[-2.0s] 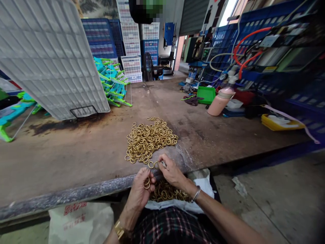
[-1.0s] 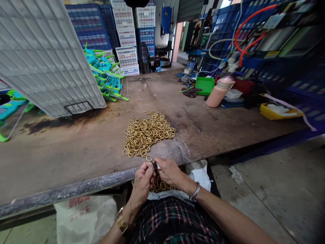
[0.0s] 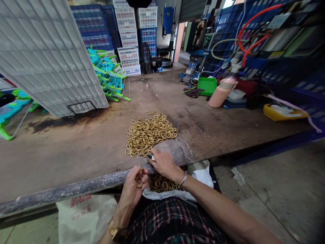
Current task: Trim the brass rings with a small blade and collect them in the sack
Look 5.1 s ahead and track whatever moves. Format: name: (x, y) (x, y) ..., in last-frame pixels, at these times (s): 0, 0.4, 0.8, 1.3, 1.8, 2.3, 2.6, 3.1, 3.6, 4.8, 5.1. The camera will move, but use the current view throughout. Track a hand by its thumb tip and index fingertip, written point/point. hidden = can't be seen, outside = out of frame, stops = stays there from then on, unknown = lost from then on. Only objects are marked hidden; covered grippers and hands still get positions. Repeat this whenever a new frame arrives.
small metal trimming blade: (151, 157) (155, 156) (163, 154) (161, 155) (158, 162) (157, 164) (157, 143) (155, 142) (159, 150) (156, 157) (156, 158)
small bunch of brass rings: (139, 181) (141, 179) (149, 175) (152, 174) (150, 175) (148, 177) (147, 178) (142, 172) hidden hidden hidden
left hand: (141, 164)/(142, 171) (145, 164)/(143, 167) (152, 158)/(152, 159) (154, 159)/(154, 165) (152, 160)/(152, 166) (152, 163)/(152, 171) (150, 162)/(151, 170) (144, 159)/(144, 162) (150, 152)/(150, 155) (152, 154)/(152, 160) (152, 155)/(152, 160)
right hand: (151, 159)/(152, 154) (156, 157)/(155, 155) (156, 154)/(157, 155) (155, 155)/(157, 161) (159, 164)/(156, 165) (160, 164)/(156, 162) (157, 145)/(155, 143) (155, 143)/(152, 142) (154, 149)/(152, 151) (159, 159)/(155, 158) (159, 159)/(155, 158)

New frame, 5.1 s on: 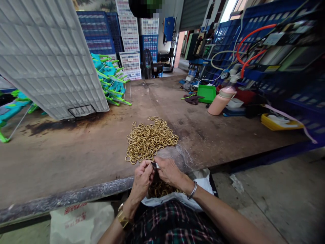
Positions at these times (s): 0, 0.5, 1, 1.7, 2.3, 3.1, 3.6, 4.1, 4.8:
small metal trimming blade: (156, 165) (158, 157) (154, 159) (163, 157) (163, 159) (162, 161) (158, 168) (157, 168) (159, 154)
small bunch of brass rings: hidden hidden (138, 178) hidden hidden hidden hidden hidden (156, 202)
left hand: (153, 163)/(153, 168) (154, 167)/(154, 172) (140, 165)/(139, 166) unknown
right hand: (160, 167)/(155, 166) (164, 159)/(160, 158) (153, 161)/(154, 158) (158, 159)/(156, 159) (158, 163)/(157, 161) (154, 163)/(155, 166) (160, 170)/(156, 170) (161, 169)/(156, 167) (161, 157)/(157, 153)

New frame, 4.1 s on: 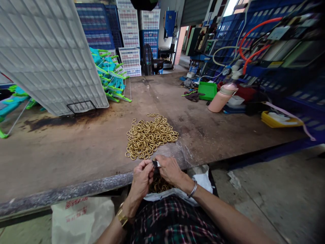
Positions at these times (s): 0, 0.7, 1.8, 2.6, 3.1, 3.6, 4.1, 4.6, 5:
small metal trimming blade: (157, 164) (159, 151) (165, 151) (171, 166) (169, 166) (162, 173) (160, 158) (155, 151) (164, 160)
brass ring: hidden hidden (159, 154) (163, 173) (162, 173) (160, 172) (160, 174) (149, 181) hidden
left hand: (155, 162)/(152, 165) (164, 180)/(162, 183) (168, 184)/(165, 180) (166, 177)/(165, 179) (163, 176)/(163, 180) (160, 173)/(159, 179) (161, 175)/(162, 182) (149, 169)/(150, 176) (155, 168)/(155, 162)
right hand: (161, 165)/(156, 163) (161, 153)/(157, 149) (162, 152)/(160, 151) (163, 169)/(165, 174) (163, 167)/(164, 174) (165, 176)/(160, 175) (161, 159)/(159, 158) (157, 152)/(155, 151) (159, 165)/(159, 166)

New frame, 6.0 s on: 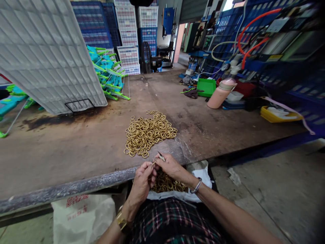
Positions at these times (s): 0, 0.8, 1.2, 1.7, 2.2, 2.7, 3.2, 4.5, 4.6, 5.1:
small metal trimming blade: (161, 157) (156, 166) (150, 154) (156, 150) (158, 153) (159, 152) (155, 162) (159, 143) (161, 143) (160, 147)
brass ring: (154, 163) (152, 165) (146, 168) hidden hidden hidden hidden hidden hidden hidden
small bunch of brass rings: hidden hidden (143, 181) (141, 172) hidden hidden hidden hidden hidden hidden
left hand: (153, 164)/(155, 169) (153, 167)/(152, 174) (145, 166)/(147, 171) (142, 159)/(142, 161) (150, 156)/(150, 162) (151, 158)/(150, 164) (150, 159)/(150, 166) (144, 153)/(144, 157) (146, 151)/(146, 152) (152, 150)/(150, 157)
right hand: (155, 160)/(156, 166) (160, 167)/(155, 165) (150, 154)/(150, 152) (153, 151)/(151, 150) (151, 153)/(153, 156) (154, 152)/(153, 157) (156, 164)/(153, 162) (153, 144)/(153, 148) (154, 145)/(155, 149) (154, 147)/(157, 153)

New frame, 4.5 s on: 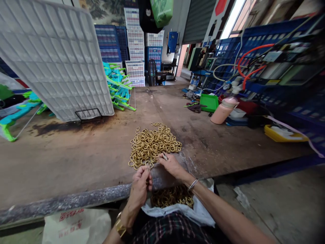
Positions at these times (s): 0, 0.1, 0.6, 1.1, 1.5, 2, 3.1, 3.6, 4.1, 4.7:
small metal trimming blade: (165, 157) (166, 157) (165, 162) (165, 165) (165, 164) (165, 163) (155, 164) (148, 166) (152, 167) (162, 166)
small bunch of brass rings: hidden hidden hidden hidden hidden (151, 185) (143, 189) (137, 187) (138, 184) hidden
brass ring: hidden hidden (158, 167) (156, 168) (157, 169) (156, 170) (147, 177) hidden hidden hidden
left hand: (150, 168)/(149, 171) (152, 165)/(151, 166) (158, 165)/(156, 171) (156, 167)/(153, 170) (159, 170)/(159, 174) (156, 170)/(155, 175) (146, 175)/(146, 182) (139, 172)/(141, 174) (141, 171)/(140, 173) (150, 166)/(150, 165)
right hand: (158, 158)/(158, 162) (159, 159)/(160, 163) (160, 162)/(162, 168) (157, 166)/(157, 170) (157, 164)/(160, 171) (158, 164)/(159, 170) (157, 166)/(154, 164) (152, 166)/(150, 165) (153, 169)/(150, 167) (156, 166)/(155, 168)

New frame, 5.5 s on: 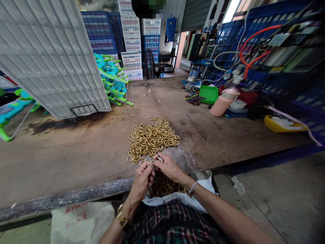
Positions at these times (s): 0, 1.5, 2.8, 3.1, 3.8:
small metal trimming blade: (160, 159) (157, 158) (158, 162) (159, 164) (155, 169)
brass ring: (153, 165) (147, 170) hidden hidden hidden
brass ring: (152, 160) (152, 160) (152, 165) stops
left hand: (153, 164)/(153, 170) (146, 170)/(146, 177) (152, 165)/(152, 169) stops
right hand: (154, 161)/(155, 164) (157, 160)/(157, 158) (153, 161)/(154, 165) (156, 165)/(154, 166) (158, 171)/(154, 170)

